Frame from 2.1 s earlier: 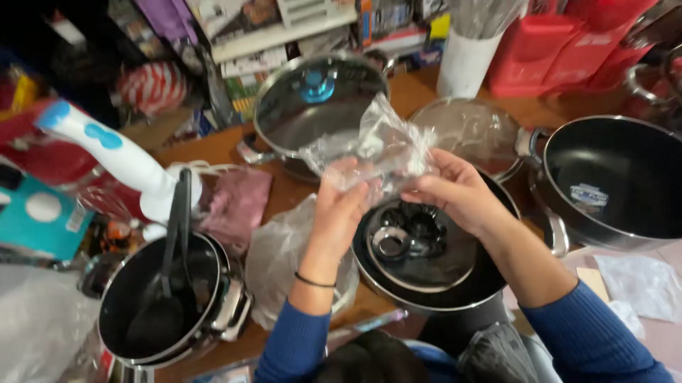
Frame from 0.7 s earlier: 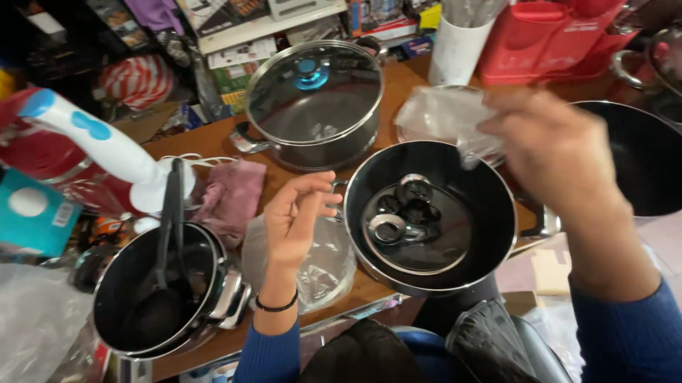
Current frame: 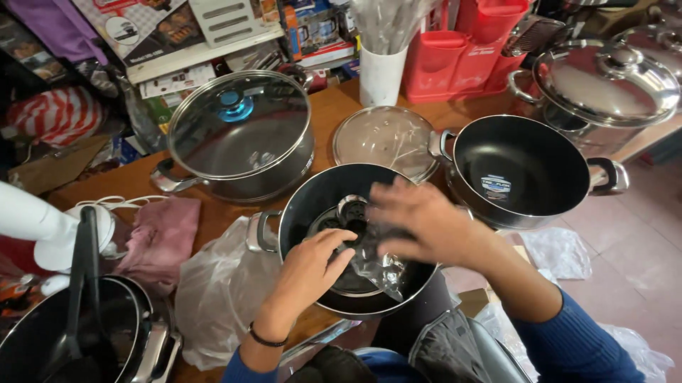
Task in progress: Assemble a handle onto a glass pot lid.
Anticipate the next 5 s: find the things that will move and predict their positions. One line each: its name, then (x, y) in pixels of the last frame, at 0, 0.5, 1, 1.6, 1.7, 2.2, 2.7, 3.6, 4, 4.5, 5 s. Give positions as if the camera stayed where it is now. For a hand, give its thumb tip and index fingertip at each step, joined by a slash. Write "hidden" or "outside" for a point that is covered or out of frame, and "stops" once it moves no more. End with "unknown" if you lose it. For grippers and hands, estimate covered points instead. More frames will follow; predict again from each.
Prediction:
small clear plastic bag: (382, 259) (346, 256) stops
black lid knob with blue top: (353, 212) (353, 212) (348, 203) (343, 191) (339, 181) (332, 209) (325, 207) (310, 202) (302, 214) (320, 212) (317, 206)
blue metal knob collar ring: (352, 209) (352, 209) (349, 199) (344, 187) (341, 178) (333, 210) (329, 206) (356, 183) (348, 190) (335, 205) (331, 203)
left hand: (351, 250)/(357, 238) (338, 244)/(344, 233) (343, 247)/(349, 244) (334, 233)/(321, 206) (327, 225)/(305, 200) (320, 210)/(322, 195) (304, 205)/(310, 198) (292, 201)/(297, 188) (293, 206)/(301, 193) (308, 207)/(314, 197) (313, 213)/(302, 191)
right hand: (378, 252)/(366, 214) (370, 171)/(361, 165) (348, 211)/(344, 211) (348, 198)/(347, 178) (340, 193)/(342, 170) (332, 215)/(334, 214) (333, 233)/(332, 210) (372, 183)/(371, 171) (363, 193)/(366, 182) (337, 233)/(347, 219) (334, 238)/(337, 222)

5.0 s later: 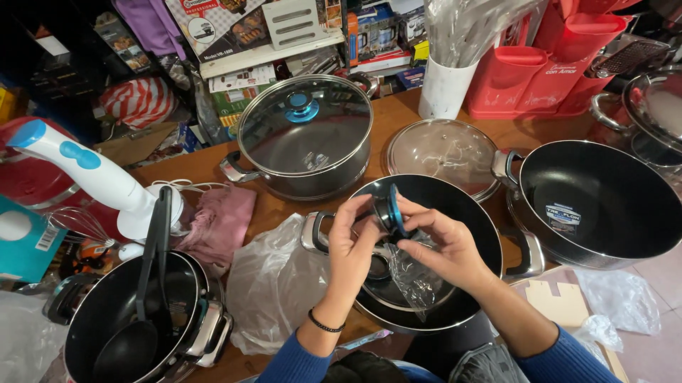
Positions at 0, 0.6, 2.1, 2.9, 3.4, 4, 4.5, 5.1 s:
black lid knob with blue top: (382, 213) (384, 214) (369, 220) (356, 216) (357, 214) stops
blue metal knob collar ring: (396, 212) (383, 213) (369, 222) (358, 217) stops
glass lid with steel rim: (443, 159) (443, 159) (443, 159) (443, 159) (438, 152) (441, 130) (433, 110) (596, 98)
left hand: (376, 218)/(367, 195) (371, 218)/(369, 192) (364, 219)/(351, 190) (352, 216)/(340, 194) stops
right hand: (397, 247)/(402, 231) (390, 244)/(384, 234) (472, 157)/(475, 128) (430, 202)/(430, 193) (425, 196)/(412, 189) (428, 147)/(447, 147) (449, 118)/(462, 117) (663, 127)/(680, 130)

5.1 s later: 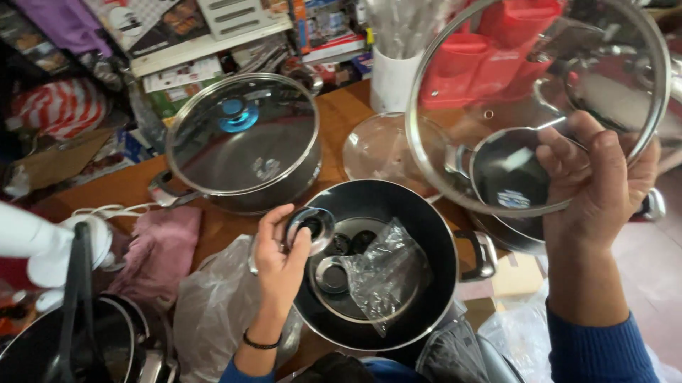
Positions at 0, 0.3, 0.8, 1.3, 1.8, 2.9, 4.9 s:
glass lid with steel rim: (536, 104) (609, 119) (560, 181) (547, 182) (548, 183) (543, 182) (544, 174)
left hand: (304, 231)/(289, 208) (304, 230)/(288, 209) (301, 230)/(285, 210) (305, 229)/(289, 209) (306, 229)/(290, 209) (305, 230)/(289, 210) (315, 227)/(304, 204)
right hand: (600, 132)/(615, 134) (663, 146)/outside (642, 203)/(630, 199) (622, 200)/(626, 200) (607, 200)/(612, 205) (601, 201)/(624, 198) (593, 199)/(594, 219)

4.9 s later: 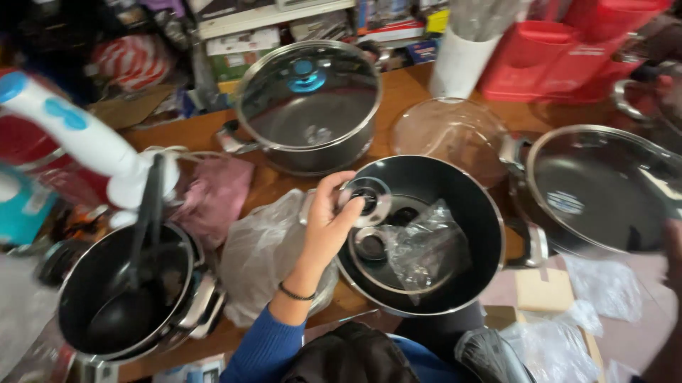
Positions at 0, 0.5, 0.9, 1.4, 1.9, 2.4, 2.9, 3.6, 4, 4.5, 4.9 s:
black lid knob with blue top: (363, 200) (356, 202) (356, 203) (358, 200) (366, 194) (399, 204) (399, 219) (400, 224) stops
blue metal knob collar ring: (365, 202) (357, 204) (357, 205) (358, 202) (367, 196) (402, 204) (401, 219) (401, 224) stops
glass lid with steel rim: (610, 189) (604, 189) (609, 191) (624, 193) (646, 189) (527, 173) (403, 240) (404, 232) stops
left hand: (360, 200)/(352, 176) (352, 203)/(344, 180) (352, 203)/(343, 179) (353, 200)/(346, 177) (362, 197)/(357, 174) (396, 202)/(395, 188) (389, 213)/(396, 196) (375, 226)/(396, 200) (381, 226)/(389, 196) (384, 224)/(392, 204) (385, 226)/(395, 202)
right hand: (664, 224)/(660, 246) (659, 235)/(665, 244) (675, 238)/outside outside outside (542, 277)/(539, 245) (414, 319)/(414, 314) (413, 307)/(413, 305) (412, 306)/(413, 303) (415, 301)/(404, 287) (423, 305)/(411, 285)

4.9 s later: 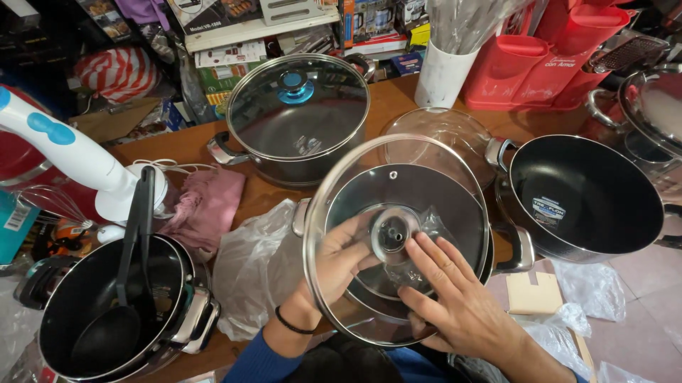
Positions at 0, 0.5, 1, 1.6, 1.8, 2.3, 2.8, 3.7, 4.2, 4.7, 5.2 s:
black lid knob with blue top: (393, 234) (396, 234) (412, 216) (425, 219) (428, 220) (428, 213) (424, 208) (382, 181) (309, 173) (360, 232) (346, 218)
blue metal knob collar ring: (395, 234) (400, 234) (433, 218) (445, 216) (445, 219) (444, 215) (440, 209) (411, 224) (441, 209) (486, 206) (464, 213)
blue metal knob collar ring: hidden hidden hidden hidden hidden hidden hidden (398, 171) (330, 160) (373, 230) (367, 256)
glass lid with steel rim: (396, 239) (400, 238) (469, 221) (468, 220) (460, 219) (450, 221) (444, 223) (435, 229) (460, 224) (506, 220) (484, 226)
left hand: (377, 235)/(385, 212) (384, 240)/(387, 210) (408, 242)/(404, 204) (443, 245)/(421, 209) (451, 252)/(424, 210) (444, 236)/(423, 199) (448, 232)/(433, 178) (401, 175)/(398, 166) (330, 165)/(328, 156) (382, 244)/(365, 226) (370, 218)/(359, 200)
right hand: (416, 311)/(404, 293) (411, 309)/(393, 272) (435, 313)/(444, 240) (484, 319)/(476, 223) (490, 307)/(472, 217) (496, 293)/(465, 212) (490, 284)/(461, 209) (504, 270)/(463, 210) (543, 264)/(491, 207) (586, 283)/(543, 209) (564, 281)/(518, 213)

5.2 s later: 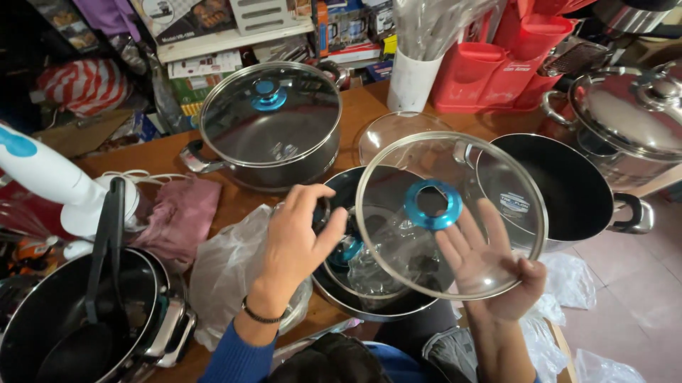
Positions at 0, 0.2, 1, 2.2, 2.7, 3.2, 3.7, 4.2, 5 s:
black lid knob with blue top: (322, 215) (362, 226) (377, 217) hidden (392, 216) (387, 206) (381, 196) (372, 200) (341, 225)
blue metal knob collar ring: (433, 204) (410, 214) (407, 219) (412, 223) (403, 220) (403, 219) (398, 202) (374, 200) (343, 226)
glass lid with steel rim: (451, 215) (429, 222) (411, 231) (405, 235) (408, 233) (410, 231) (425, 215) (371, 206) (344, 230)
left hand: (345, 213)/(335, 197) (392, 239)/(377, 206) (409, 233)/(391, 191) (404, 237)/(427, 193) (393, 231)/(412, 196) (406, 250)/(407, 194) (405, 267)/(388, 195) (271, 233)/(338, 177) (230, 259)/(326, 210)
right hand: (523, 260)/(481, 202) (502, 263)/(459, 205) (484, 266)/(438, 212) (476, 267)/(432, 215) (468, 266)/(430, 215) (462, 272)/(428, 215) (426, 285)/(426, 210) (357, 294)/(352, 233) (343, 308)/(324, 268)

